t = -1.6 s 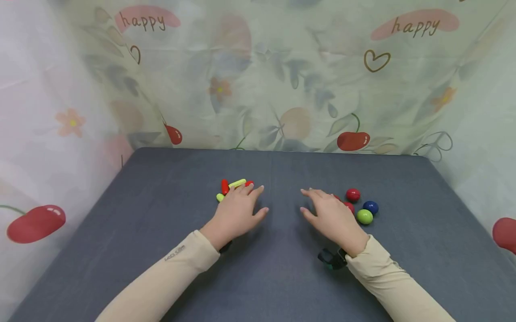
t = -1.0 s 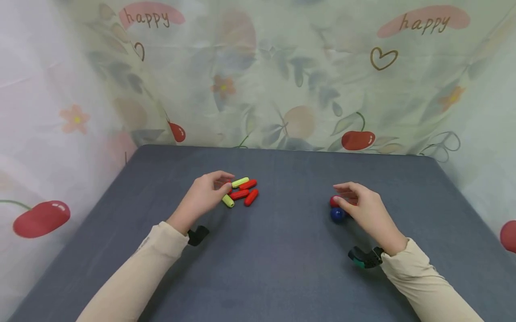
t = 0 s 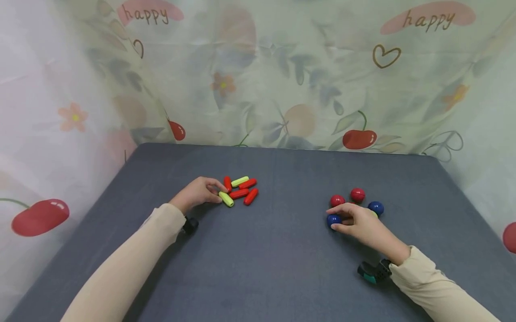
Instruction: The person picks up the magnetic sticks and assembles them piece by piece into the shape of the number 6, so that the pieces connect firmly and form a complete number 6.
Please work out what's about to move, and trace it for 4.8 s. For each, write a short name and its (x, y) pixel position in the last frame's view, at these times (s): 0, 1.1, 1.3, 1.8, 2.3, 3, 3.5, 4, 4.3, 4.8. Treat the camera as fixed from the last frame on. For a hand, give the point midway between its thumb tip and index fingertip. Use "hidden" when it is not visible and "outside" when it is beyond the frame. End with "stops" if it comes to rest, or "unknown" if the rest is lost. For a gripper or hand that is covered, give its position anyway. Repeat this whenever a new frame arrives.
yellow-green magnetic stick: (227, 199) (226, 206) (254, 197) (278, 207) stops
blue magnetic ball: (334, 221) (333, 221) (334, 221) (334, 222) (333, 221) (333, 221) (330, 219) (307, 202) (301, 208) (297, 211)
left hand: (226, 195) (227, 204) (252, 199) (276, 207) stops
right hand: (327, 217) (325, 219) (325, 219) (326, 219) (325, 219) (325, 218) (322, 216) (302, 200) (296, 205) (292, 208)

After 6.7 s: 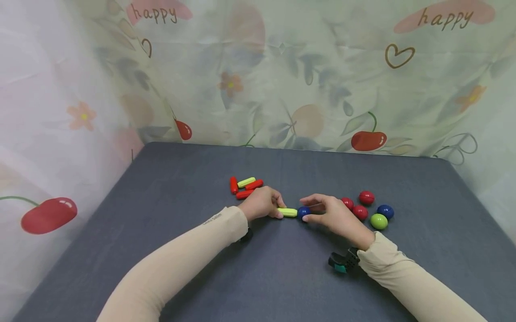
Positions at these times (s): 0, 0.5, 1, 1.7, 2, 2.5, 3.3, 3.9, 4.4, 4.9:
green magnetic ball: (379, 222) (379, 222) (379, 222) (375, 226) (375, 226) (375, 220) (344, 208) (301, 223) (291, 232) (291, 232)
right hand: (301, 208) (330, 196) (375, 199) (366, 222) (365, 223) (365, 216) (336, 204) (296, 220) (285, 230) (285, 231)

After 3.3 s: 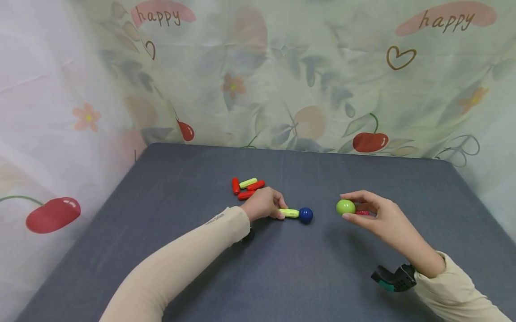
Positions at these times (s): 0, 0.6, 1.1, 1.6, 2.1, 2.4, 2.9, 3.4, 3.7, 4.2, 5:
green magnetic ball: (346, 208) (303, 223) (293, 233) stops
right hand: (338, 204) (298, 220) (287, 231) (287, 231) (287, 231) (287, 231) (293, 217) (301, 208) (300, 211) stops

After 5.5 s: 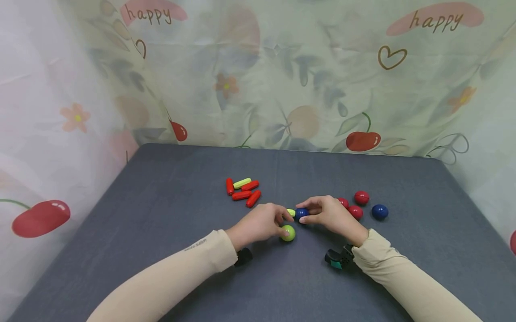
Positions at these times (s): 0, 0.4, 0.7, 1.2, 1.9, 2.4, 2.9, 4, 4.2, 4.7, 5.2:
green magnetic ball: (287, 233) (287, 234) (283, 223) (268, 203) (266, 212) stops
left hand: (290, 227) (291, 231) (287, 219) (271, 199) (268, 208) (269, 209) (269, 210) (245, 175) (232, 170) (233, 179) (233, 182)

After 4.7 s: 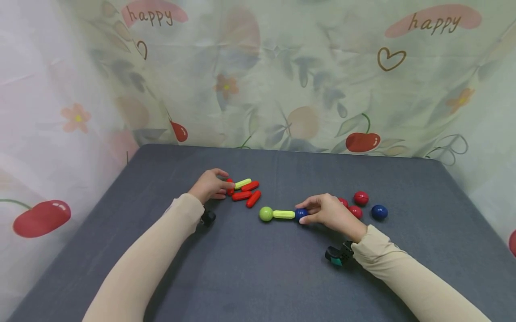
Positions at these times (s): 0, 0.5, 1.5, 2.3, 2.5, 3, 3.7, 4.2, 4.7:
red magnetic stick: (230, 187) (230, 186) (247, 187) (259, 234) (260, 235) (262, 233) stops
left hand: (233, 180) (233, 183) (253, 183) (261, 229) (262, 230) (264, 229) stops

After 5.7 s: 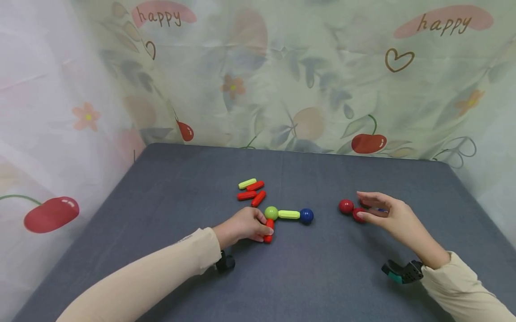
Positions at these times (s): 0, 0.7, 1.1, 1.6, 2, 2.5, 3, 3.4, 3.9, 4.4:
red magnetic ball: (360, 215) (359, 220) (359, 221) (358, 223) (347, 226) (316, 230) (285, 241) (276, 246) (270, 249) (266, 247)
right hand: (353, 201) (350, 219) (351, 219) (349, 220) (337, 222) (309, 227) (280, 240) (272, 244) (267, 246) (264, 246)

